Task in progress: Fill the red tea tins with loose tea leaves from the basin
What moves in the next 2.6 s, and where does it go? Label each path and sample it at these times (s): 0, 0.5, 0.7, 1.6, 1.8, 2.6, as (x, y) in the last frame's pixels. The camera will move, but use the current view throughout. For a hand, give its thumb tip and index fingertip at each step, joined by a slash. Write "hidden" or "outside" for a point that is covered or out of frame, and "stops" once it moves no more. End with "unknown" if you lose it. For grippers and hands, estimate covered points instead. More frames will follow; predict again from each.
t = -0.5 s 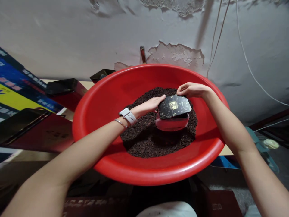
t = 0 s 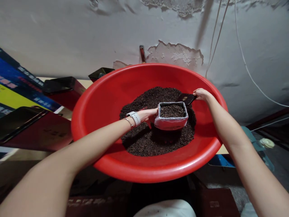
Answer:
clear plastic liner bag: (171, 121) (171, 116) (171, 111) (174, 111) (174, 112) (173, 104)
left hand: (166, 111)/(166, 120) (161, 103)/(157, 106) (160, 100)/(159, 100) (160, 100)/(158, 101) (164, 113)/(163, 112) (154, 102)/(158, 95)
right hand: (192, 96)/(192, 93) (175, 105)/(178, 106) (179, 104)/(181, 101) (182, 104)/(188, 106) (185, 114)/(189, 110) (193, 101)/(192, 90)

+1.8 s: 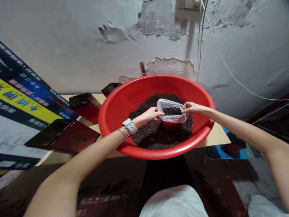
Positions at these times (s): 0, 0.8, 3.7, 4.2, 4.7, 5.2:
black and gold tin lid: hidden hidden (183, 103) (181, 93) (170, 111) (170, 113)
clear plastic liner bag: (172, 112) (171, 106) (172, 113) (172, 113) hidden hidden
left hand: (164, 113)/(164, 113) (156, 106)/(159, 100) (169, 102)/(171, 102) (163, 101)/(166, 99) (169, 113)/(164, 112) (170, 114)/(165, 113)
right hand: (181, 113)/(184, 109) (186, 102)/(184, 93) (180, 94)/(182, 101) (181, 102)/(185, 89) (174, 120)/(167, 109) (173, 124)/(168, 112)

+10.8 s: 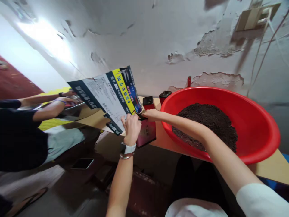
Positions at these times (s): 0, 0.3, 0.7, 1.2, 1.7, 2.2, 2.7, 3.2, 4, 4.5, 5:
red tea tin: (144, 130) (162, 91) (216, 124) (213, 128) (203, 120) (204, 120) (209, 129) (208, 131) (211, 132) stops
black and gold tin lid: hidden hidden hidden hidden hidden hidden (220, 118) (215, 124) (221, 121) (226, 108) (230, 115)
left hand: (137, 120)/(140, 119) (162, 97)/(165, 95) (211, 118)/(211, 117) (207, 124)/(208, 117) (198, 116)/(199, 114) (201, 118)/(200, 115) (205, 137)/(200, 131) (216, 129)/(206, 131) (211, 118)/(204, 122) (214, 117)/(203, 120) (211, 119)/(201, 120)
right hand: (147, 118)/(144, 118) (171, 94)/(167, 92) (222, 121)/(218, 119) (215, 121)/(210, 117) (207, 119)/(204, 115) (206, 120)/(203, 114) (207, 138)/(211, 138) (209, 137)/(202, 136) (218, 121)/(212, 124) (232, 106)/(228, 104) (212, 131)/(202, 128)

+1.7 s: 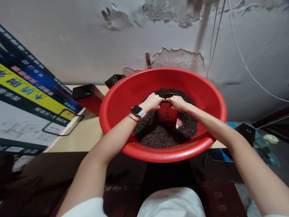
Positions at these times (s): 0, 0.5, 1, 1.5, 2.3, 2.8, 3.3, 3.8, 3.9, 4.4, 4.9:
red tea tin: (168, 109) (168, 109) (171, 120) (171, 122) (175, 121) stops
black and gold tin lid: hidden hidden (172, 111) (172, 115) (172, 114) (186, 93) (182, 105) stops
clear plastic liner bag: hidden hidden hidden hidden (167, 121) (167, 121) (169, 120) (172, 113) (173, 112) (173, 114) (176, 107)
left hand: (160, 105)/(162, 102) (164, 107)/(163, 104) (165, 130)/(159, 125) (175, 120)/(166, 124) (173, 106)/(166, 112) (175, 104)/(164, 110) (172, 108)/(162, 111) (173, 93)/(172, 99) (176, 102)/(174, 101) (167, 107)/(169, 107) (169, 95)/(173, 96)
right hand: (170, 107)/(167, 103) (170, 109)/(167, 102) (167, 132)/(173, 128) (172, 127)/(166, 128) (178, 109)/(173, 113) (193, 90)/(190, 88) (174, 121)/(164, 120) (179, 102)/(177, 105) (182, 98)/(181, 100) (178, 104)/(176, 103) (187, 95)/(181, 98)

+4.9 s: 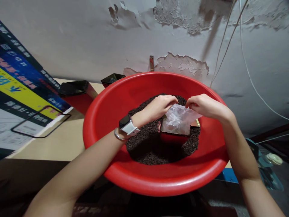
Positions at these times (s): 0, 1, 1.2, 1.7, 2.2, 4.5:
clear plastic liner bag: (179, 119) (176, 124) (174, 122) (178, 122) (177, 122) (174, 127)
left hand: (173, 104)/(177, 105) (172, 121)/(175, 114) (170, 129)/(178, 118) (163, 112)/(163, 114) (161, 132)/(161, 118) (157, 113)/(160, 119)
right hand: (193, 106)/(186, 108) (186, 128)/(182, 123) (183, 133)/(182, 130) (192, 129)/(198, 125) (190, 128)/(194, 125) (181, 124)/(181, 128)

